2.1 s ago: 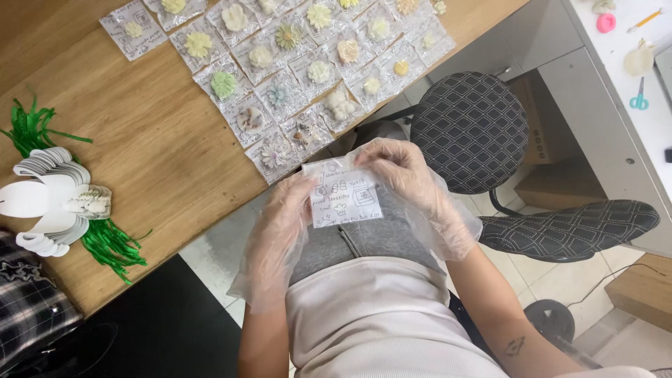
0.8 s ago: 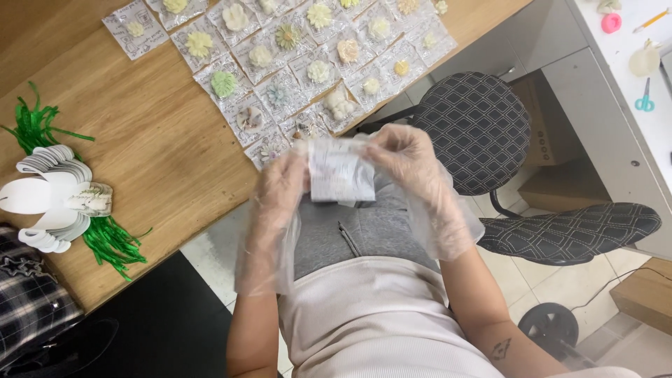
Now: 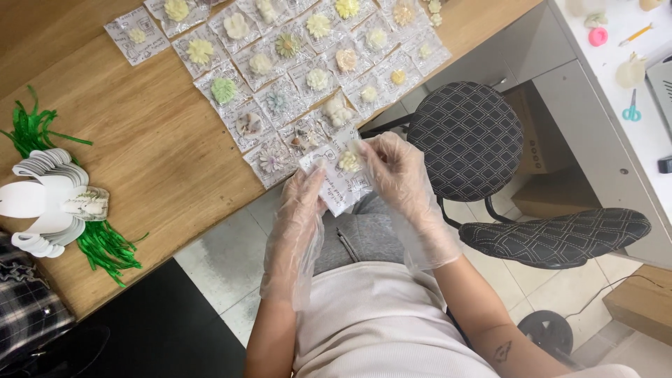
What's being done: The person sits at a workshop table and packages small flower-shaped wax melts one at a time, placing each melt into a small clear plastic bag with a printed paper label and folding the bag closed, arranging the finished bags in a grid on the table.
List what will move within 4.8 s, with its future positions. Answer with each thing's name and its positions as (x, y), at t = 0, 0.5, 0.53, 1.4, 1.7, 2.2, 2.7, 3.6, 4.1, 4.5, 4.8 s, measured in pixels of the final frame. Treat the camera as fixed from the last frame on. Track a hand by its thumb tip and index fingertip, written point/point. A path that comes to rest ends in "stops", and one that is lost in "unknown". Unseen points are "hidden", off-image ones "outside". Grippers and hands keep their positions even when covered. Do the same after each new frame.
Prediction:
labelled clear bag with small pale yellow wax flower: (340, 173) (324, 181) (323, 182) (307, 181) (291, 176) (167, 109) (163, 83) stops
clear bag with printed paper label: hidden hidden hidden hidden hidden hidden outside outside outside outside (297, 74)
left hand: (319, 168)/(329, 160) (314, 168)/(325, 167) (313, 169)/(322, 166) (311, 176)/(313, 165) (292, 179)/(294, 172) (186, 125)/(186, 122) (188, 100)/(189, 110) (129, 121)/(126, 112) (177, 121)/(172, 110) (213, 113)/(190, 76) (303, 85)/(295, 71)
right hand: (359, 150)/(362, 152) (341, 160)/(345, 160) (341, 159)/(345, 157) (329, 157)/(326, 158) (337, 150)/(330, 149) (335, 172)/(329, 172) (343, 174)/(338, 176) (117, 34)/outside outside outside (330, 77)/(334, 57)

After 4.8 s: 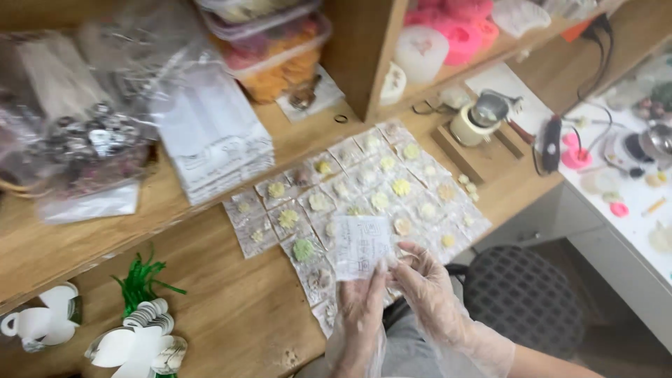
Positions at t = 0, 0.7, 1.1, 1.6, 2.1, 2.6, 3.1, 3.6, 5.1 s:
clear bag with printed paper label: (362, 247) (412, 305) (411, 327) (405, 307) (412, 332) (422, 326) (414, 302) (419, 311) (420, 297)
left hand: (378, 269)/(366, 251) (410, 307)/(402, 309) (416, 336)/(395, 327) (425, 306)/(429, 305) (428, 323)/(431, 315) (439, 314)/(442, 307) (429, 285)/(429, 282) (427, 284)/(428, 281) (445, 261)/(446, 264)
right hand: (400, 266)/(399, 246) (468, 310)/(468, 292) (462, 325)/(452, 301) (464, 296)/(461, 284) (458, 308)/(448, 286) (458, 299)/(457, 284) (453, 293)/(456, 275) (472, 272)/(469, 266) (472, 293)/(459, 277)

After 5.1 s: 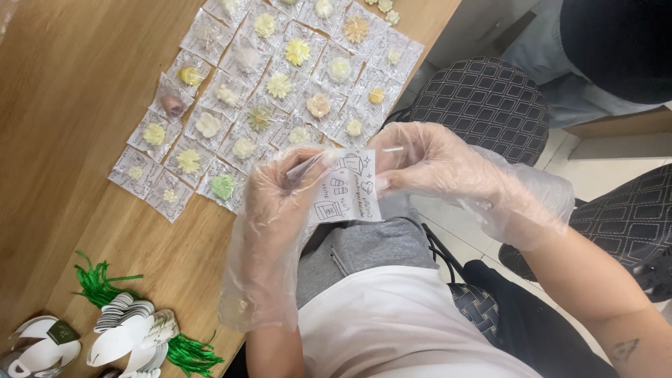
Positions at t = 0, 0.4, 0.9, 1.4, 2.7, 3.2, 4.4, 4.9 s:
clear bag with printed paper label: (344, 186) (349, 184) (376, 139) (378, 83) (390, 89) (382, 92) (382, 84) (391, 99)
right hand: (385, 182)/(370, 161) (382, 182)/(365, 165) (396, 142)/(403, 139) (404, 114)/(408, 109) (417, 118)/(421, 105) (418, 132)/(427, 116) (414, 112)/(426, 99) (415, 125)/(424, 106)

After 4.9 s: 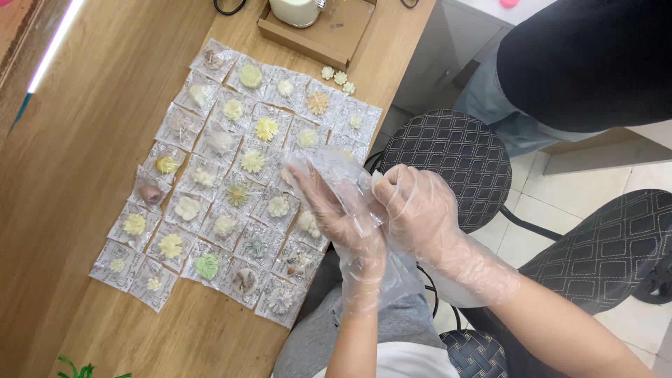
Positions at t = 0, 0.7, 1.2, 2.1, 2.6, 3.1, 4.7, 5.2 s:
clear bag with printed paper label: (346, 189) (361, 177) (357, 163) (357, 172) (361, 169) (352, 164) (354, 174) outside
left hand: (347, 185)/(292, 167) (367, 181)/(334, 145) (367, 177)/(332, 142) (348, 176)/(332, 152) unknown
right hand: (374, 207)/(377, 191) (382, 186)/(396, 189) (379, 175)/(391, 175) (376, 182)/(391, 183) (380, 171)/(386, 165) (368, 167)/(377, 161) (375, 178)/(376, 172) (542, 61)/(539, 81)

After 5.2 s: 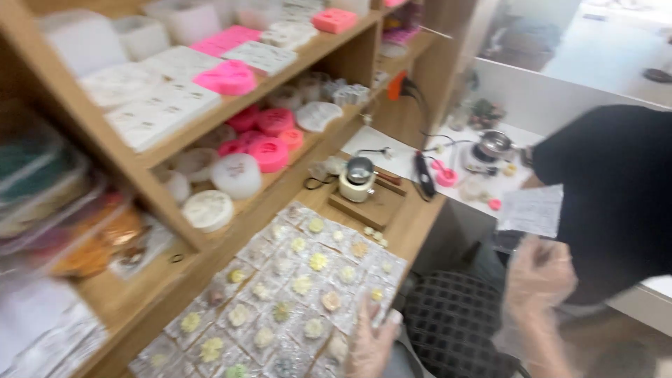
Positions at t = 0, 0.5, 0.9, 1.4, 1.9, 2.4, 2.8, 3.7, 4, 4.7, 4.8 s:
clear bag with printed paper label: (531, 210) (375, 294) (363, 317) (357, 311) (366, 312) (370, 306) (360, 304) (326, 308) (329, 307) (344, 300) (346, 301)
left hand: (396, 321)/(363, 298) (334, 306)/(345, 306) (339, 311)/(359, 292) (341, 310)/(341, 288) (340, 309)/(349, 287) (346, 309)/(349, 281) (334, 314)/(344, 279) (290, 318)/(310, 287) (302, 315)/(318, 283) (325, 311)/(343, 276) (317, 308)/(340, 276)
right hand: (509, 243)/(513, 255) (390, 299)/(399, 297) (378, 330)/(386, 322) (374, 318)/(381, 291) (378, 314)/(380, 301) (383, 304)/(391, 290) (380, 307)/(383, 293) (355, 370)/(341, 332) (361, 372)/(346, 326) (355, 346)/(344, 311) (356, 350)/(344, 315)

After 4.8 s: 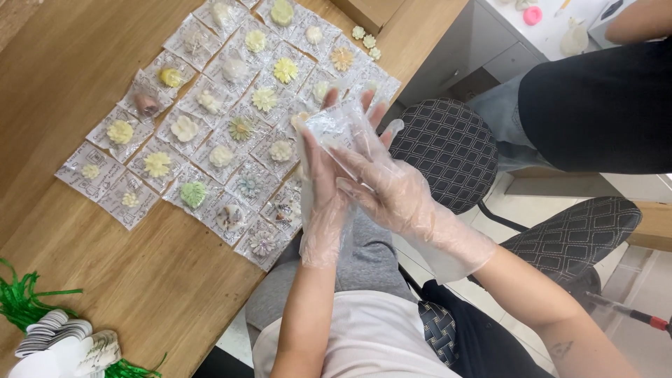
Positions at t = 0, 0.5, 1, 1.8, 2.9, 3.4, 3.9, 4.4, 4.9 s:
clear bag with printed paper label: (342, 128) (346, 137) (356, 137) (352, 138) (321, 143) (288, 139) (268, 138) (238, 122) (237, 107)
left hand: (302, 132)/(334, 90) (290, 125)/(328, 95) (298, 127)/(341, 94) (312, 137)/(343, 98) (278, 133)/(300, 106) (241, 142)/(267, 112) (221, 142)/(250, 112) (191, 125)/(231, 92) (190, 102)/(223, 73)
right hand: (346, 188)/(338, 146) (344, 188)/(339, 146) (346, 190)/(339, 151) (344, 191)/(343, 142) (345, 199)/(341, 167) (344, 188)/(339, 167) (382, 126)/(384, 119) (401, 101)/(403, 99) (381, 52)/(387, 44)

